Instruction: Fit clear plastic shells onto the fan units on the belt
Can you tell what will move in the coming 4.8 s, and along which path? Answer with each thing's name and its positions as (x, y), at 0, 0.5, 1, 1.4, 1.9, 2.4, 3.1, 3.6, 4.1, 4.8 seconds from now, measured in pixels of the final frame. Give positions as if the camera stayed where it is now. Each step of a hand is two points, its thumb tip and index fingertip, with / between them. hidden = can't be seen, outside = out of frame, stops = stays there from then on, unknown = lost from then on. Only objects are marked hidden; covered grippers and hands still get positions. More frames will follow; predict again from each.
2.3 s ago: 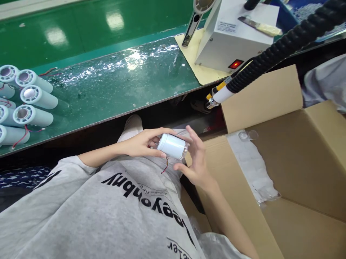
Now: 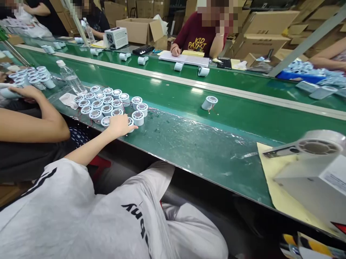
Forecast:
light blue fan unit: (129, 124) (127, 131) (150, 140) (177, 198) (191, 200) (198, 208) (198, 217) (198, 220) (197, 222) (197, 223)
clear plastic shell: hidden hidden (214, 242) (200, 205) (201, 215) (204, 216) (204, 224) (203, 226) (202, 228) (200, 228)
left hand: (138, 125)/(124, 122) (123, 135)/(132, 140) (157, 128)/(154, 146) (187, 200)/(184, 204) (184, 215)/(200, 198) (191, 219)/(209, 202) (183, 228)/(213, 218) (182, 227)/(213, 218) (181, 228)/(211, 224) (182, 227)/(212, 212)

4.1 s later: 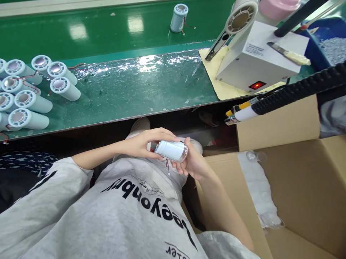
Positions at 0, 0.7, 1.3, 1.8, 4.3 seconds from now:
light blue fan unit: (170, 150) (171, 151) (201, 131) (193, 150) (175, 10)
clear plastic shell: (175, 151) (174, 152) (205, 133) (196, 152) (174, 14)
left hand: (164, 162)/(181, 143) (164, 161)/(180, 135) (191, 139)/(209, 116) (176, 161)/(201, 132) (164, 121)/(163, 128)
right hand: (182, 135)/(168, 158) (172, 160)/(172, 143) (205, 158)/(224, 127) (183, 161)/(196, 138) (306, 178)/(243, 168)

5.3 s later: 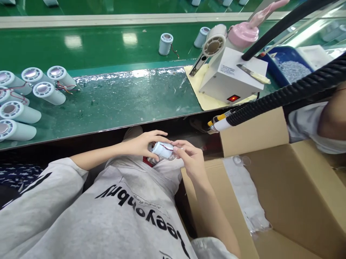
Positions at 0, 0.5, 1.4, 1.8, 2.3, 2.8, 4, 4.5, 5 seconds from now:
light blue fan unit: (163, 150) (163, 150) (164, 154) (164, 156) (165, 153) (167, 157) (158, 44) stops
light blue fan unit: hidden hidden hidden hidden hidden hidden (54, 114) (58, 114) (110, 127)
clear plastic shell: (171, 153) (169, 152) (169, 156) (169, 157) (169, 155) (170, 158) (157, 47) stops
left hand: (162, 162)/(171, 145) (160, 163)/(173, 140) (158, 167)/(174, 145) (157, 168)/(175, 147) (161, 164)/(173, 144) (159, 167)/(175, 143) (151, 71)/(151, 52) (66, 116)/(50, 102) (104, 112)/(111, 120)
right hand: (173, 146)/(176, 158) (166, 163)/(170, 148) (176, 154)/(173, 148) (180, 147)/(171, 154) (177, 146)/(168, 156) (170, 167)/(170, 148) unknown

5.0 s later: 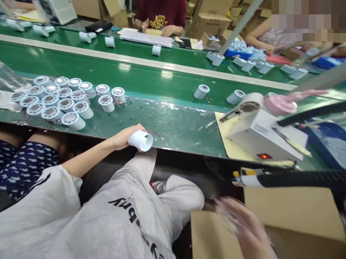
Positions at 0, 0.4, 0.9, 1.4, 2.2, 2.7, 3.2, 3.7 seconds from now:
light blue fan unit: (141, 140) (170, 175) (182, 174) (183, 181) (187, 189) (188, 191) (189, 193) (189, 188)
clear plastic shell: hidden (194, 183) (195, 186) (195, 188) (193, 194) (193, 195) (194, 197) (193, 191)
left hand: (145, 128)/(145, 136) (180, 172)/(179, 176) (183, 186)/(189, 173) (175, 191)/(193, 177) (173, 200)/(197, 184) (172, 200)/(196, 185) (169, 199)/(196, 186) (177, 194)/(192, 177)

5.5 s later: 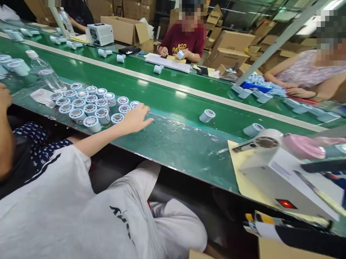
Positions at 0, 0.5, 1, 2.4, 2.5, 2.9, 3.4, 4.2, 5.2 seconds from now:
light blue fan unit: (117, 119) (122, 118) (155, 156) (171, 200) (176, 200) (178, 205) (180, 211) (181, 216) (181, 219)
clear plastic shell: hidden hidden outside (184, 218) (187, 219) (186, 215) (185, 218) (186, 224) (194, 237)
left hand: (152, 119)/(148, 112) (127, 119)/(114, 111) (159, 144)/(160, 154) (179, 207)/(179, 204) (177, 216)/(183, 201) (172, 218)/(191, 204) (170, 224)/(195, 207) (168, 226)/(195, 214) (167, 227)/(194, 216)

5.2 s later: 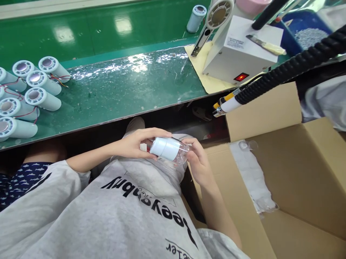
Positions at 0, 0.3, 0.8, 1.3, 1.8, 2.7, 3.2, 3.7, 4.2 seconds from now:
light blue fan unit: (165, 148) (167, 150) (165, 151) (166, 153) (165, 154) (167, 153) (168, 157) (155, 150) (145, 146)
clear plastic shell: (178, 153) (175, 152) (175, 156) (172, 156) (171, 156) (170, 154) (171, 158) (157, 151) (147, 147)
left hand: (157, 162)/(173, 138) (159, 165)/(178, 140) (158, 168)/(178, 139) (156, 168)/(177, 142) (157, 164)/(175, 148) (155, 163)/(175, 140) (154, 165)/(175, 142) (157, 149)/(157, 142) (144, 143)/(143, 143)
right hand: (187, 150)/(180, 146) (185, 151)/(178, 145) (170, 169)/(177, 150) (184, 150)/(175, 150) (180, 141)/(161, 159) (170, 163)/(168, 143) (168, 170)/(170, 151) (151, 156)/(160, 149) (143, 150)/(148, 142)

